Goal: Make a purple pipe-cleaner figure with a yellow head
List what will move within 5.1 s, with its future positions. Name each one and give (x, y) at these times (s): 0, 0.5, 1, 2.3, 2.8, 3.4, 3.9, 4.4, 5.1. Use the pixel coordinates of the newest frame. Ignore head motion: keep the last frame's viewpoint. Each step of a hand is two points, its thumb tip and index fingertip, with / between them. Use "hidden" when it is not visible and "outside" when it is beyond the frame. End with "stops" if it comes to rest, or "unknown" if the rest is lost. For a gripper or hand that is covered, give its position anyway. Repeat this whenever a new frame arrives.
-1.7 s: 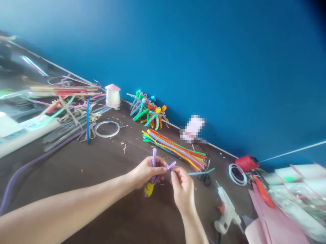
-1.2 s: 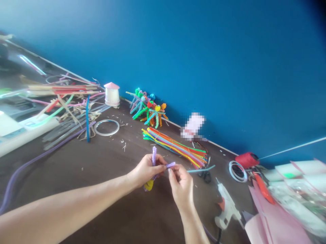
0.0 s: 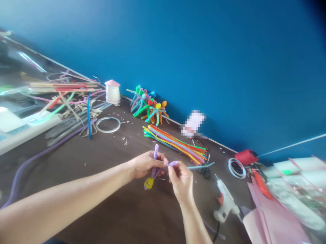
purple pipe-cleaner figure with yellow head: (155, 169) (155, 169) (155, 171) (158, 163) (159, 162) (158, 162) (157, 159) (157, 157) (164, 167)
left hand: (168, 165)/(166, 164) (168, 166)/(166, 165) (168, 167)/(165, 166) (170, 165)/(167, 164) (168, 166)/(168, 167) (169, 165)/(171, 165) (168, 162)/(167, 163) (168, 162)/(167, 163) (165, 170)/(164, 172)

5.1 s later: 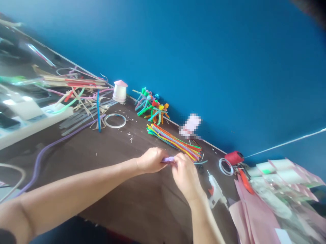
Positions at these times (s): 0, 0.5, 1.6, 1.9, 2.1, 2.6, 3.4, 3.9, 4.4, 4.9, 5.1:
purple pipe-cleaner figure with yellow head: (167, 160) (160, 155) (166, 158) (159, 153) (157, 153) (160, 163) (167, 149) (169, 156) (168, 156) (168, 161) (168, 161)
left hand: (168, 163)/(166, 164) (173, 159)/(171, 160) (165, 163)/(167, 165) (170, 156)/(168, 157) (167, 146)/(164, 148) (169, 159)/(168, 160) (172, 153)/(172, 155) (169, 156)/(171, 158) (168, 156)/(167, 159) (171, 158)/(172, 158) (170, 159)/(171, 159)
right hand: (175, 163)/(171, 164) (176, 158)/(174, 159) (174, 162)/(171, 162) (178, 159)/(176, 157) (182, 160)/(181, 157) (175, 157)/(171, 154) (178, 157)/(174, 156) (176, 159)/(174, 156) (174, 160)/(172, 160) (176, 160)/(175, 162) (176, 160)/(175, 162)

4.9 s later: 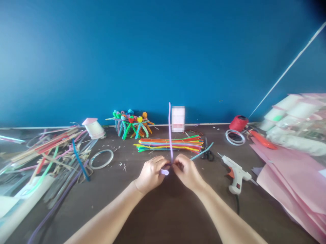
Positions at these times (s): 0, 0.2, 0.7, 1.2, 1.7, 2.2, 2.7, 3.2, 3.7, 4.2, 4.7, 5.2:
purple pipe-cleaner figure with yellow head: (167, 171) (167, 171) (167, 173) (165, 172) (160, 162) (167, 169) (166, 171) (162, 162) (163, 163) (163, 161) (166, 172) (163, 164)
left hand: (168, 167)/(170, 165) (168, 167)/(170, 166) (170, 170)/(171, 172) (173, 172)/(175, 174) (166, 161)/(167, 164) (166, 167)/(170, 168) (173, 171)/(175, 172) (166, 161)/(168, 162) (165, 162)/(168, 164) (166, 161)/(169, 162) (169, 169)/(172, 170) (168, 164)/(170, 164)
right hand: (175, 165)/(175, 168) (175, 165)/(174, 168) (174, 168)/(175, 169) (177, 167)/(179, 166) (173, 164)/(170, 166) (176, 162)/(174, 164) (175, 159)/(176, 162) (173, 161)/(174, 165) (171, 167)/(169, 168) (171, 168)/(167, 168) (176, 161)/(175, 165) (173, 162)/(175, 167)

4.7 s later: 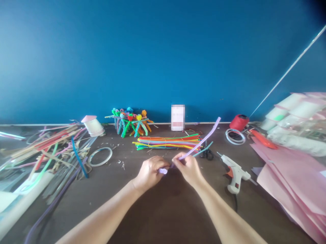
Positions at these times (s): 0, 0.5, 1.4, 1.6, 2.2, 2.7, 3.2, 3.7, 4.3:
purple pipe-cleaner figure with yellow head: (165, 170) (161, 163) (163, 166) (163, 167) (155, 162) (163, 168) (157, 163) (156, 162) (165, 167)
left hand: (167, 167)/(170, 168) (166, 162)/(168, 163) (169, 167)/(171, 169) (170, 169)/(171, 170) (167, 159)/(167, 162) (165, 166)/(169, 166) (169, 165)/(169, 167) (167, 159)/(169, 160) (169, 171)/(170, 173)

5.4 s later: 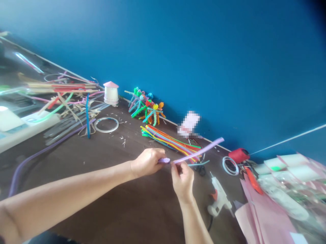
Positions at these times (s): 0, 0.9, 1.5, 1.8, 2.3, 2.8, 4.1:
purple pipe-cleaner figure with yellow head: (165, 161) (160, 163) (159, 158) (161, 154) (165, 161) (162, 161) (158, 172)
left hand: (165, 162)/(164, 166) (172, 169)/(170, 169) (173, 158)/(171, 159) (171, 158)/(171, 159) (166, 161)/(167, 163) (172, 171)/(171, 171) (170, 157)/(174, 160)

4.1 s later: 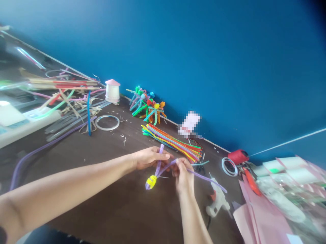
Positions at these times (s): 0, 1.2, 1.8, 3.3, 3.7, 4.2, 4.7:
purple pipe-cleaner figure with yellow head: (158, 171) (170, 167) (167, 168) (166, 171) (167, 169) (167, 182) (165, 186)
left hand: (171, 157)/(174, 159) (167, 163)/(174, 154) (167, 170)/(167, 174) (168, 171)/(168, 173) (168, 170)/(168, 170) (166, 145)/(169, 140) (174, 161)/(178, 160)
right hand: (177, 159)/(177, 166) (187, 156)/(187, 160) (187, 158)/(187, 161) (185, 158)/(185, 161) (185, 157)/(184, 161) (181, 161)/(180, 165) (176, 166)/(176, 170)

